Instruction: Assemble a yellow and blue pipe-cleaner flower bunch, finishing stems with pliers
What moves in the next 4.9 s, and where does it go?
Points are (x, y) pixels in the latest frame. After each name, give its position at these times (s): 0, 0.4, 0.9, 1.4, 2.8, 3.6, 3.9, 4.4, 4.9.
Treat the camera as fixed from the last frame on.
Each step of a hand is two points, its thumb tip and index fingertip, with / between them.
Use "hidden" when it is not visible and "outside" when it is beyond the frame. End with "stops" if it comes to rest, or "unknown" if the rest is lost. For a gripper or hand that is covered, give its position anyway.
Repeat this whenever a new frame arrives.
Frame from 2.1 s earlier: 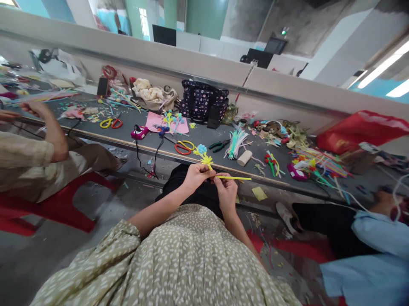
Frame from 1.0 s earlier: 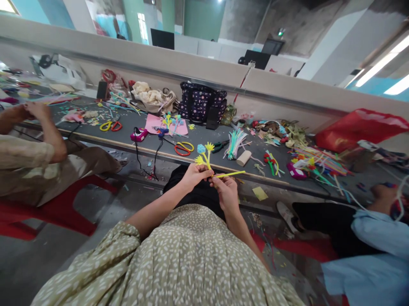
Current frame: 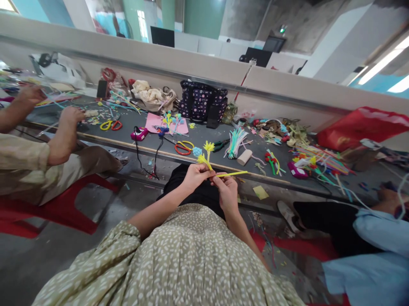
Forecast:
left hand: (217, 172)/(211, 177) (216, 173)/(212, 178) (212, 166)/(208, 170) (212, 168)/(213, 169) (213, 175)/(210, 177) (213, 178)/(210, 182) (211, 175)/(209, 178) stops
right hand: (214, 176)/(214, 176) (213, 179)/(213, 179) (215, 174)/(213, 173) (213, 175)/(213, 175) (212, 180)/(211, 180) (211, 181)/(210, 182) (212, 180)/(212, 180) stops

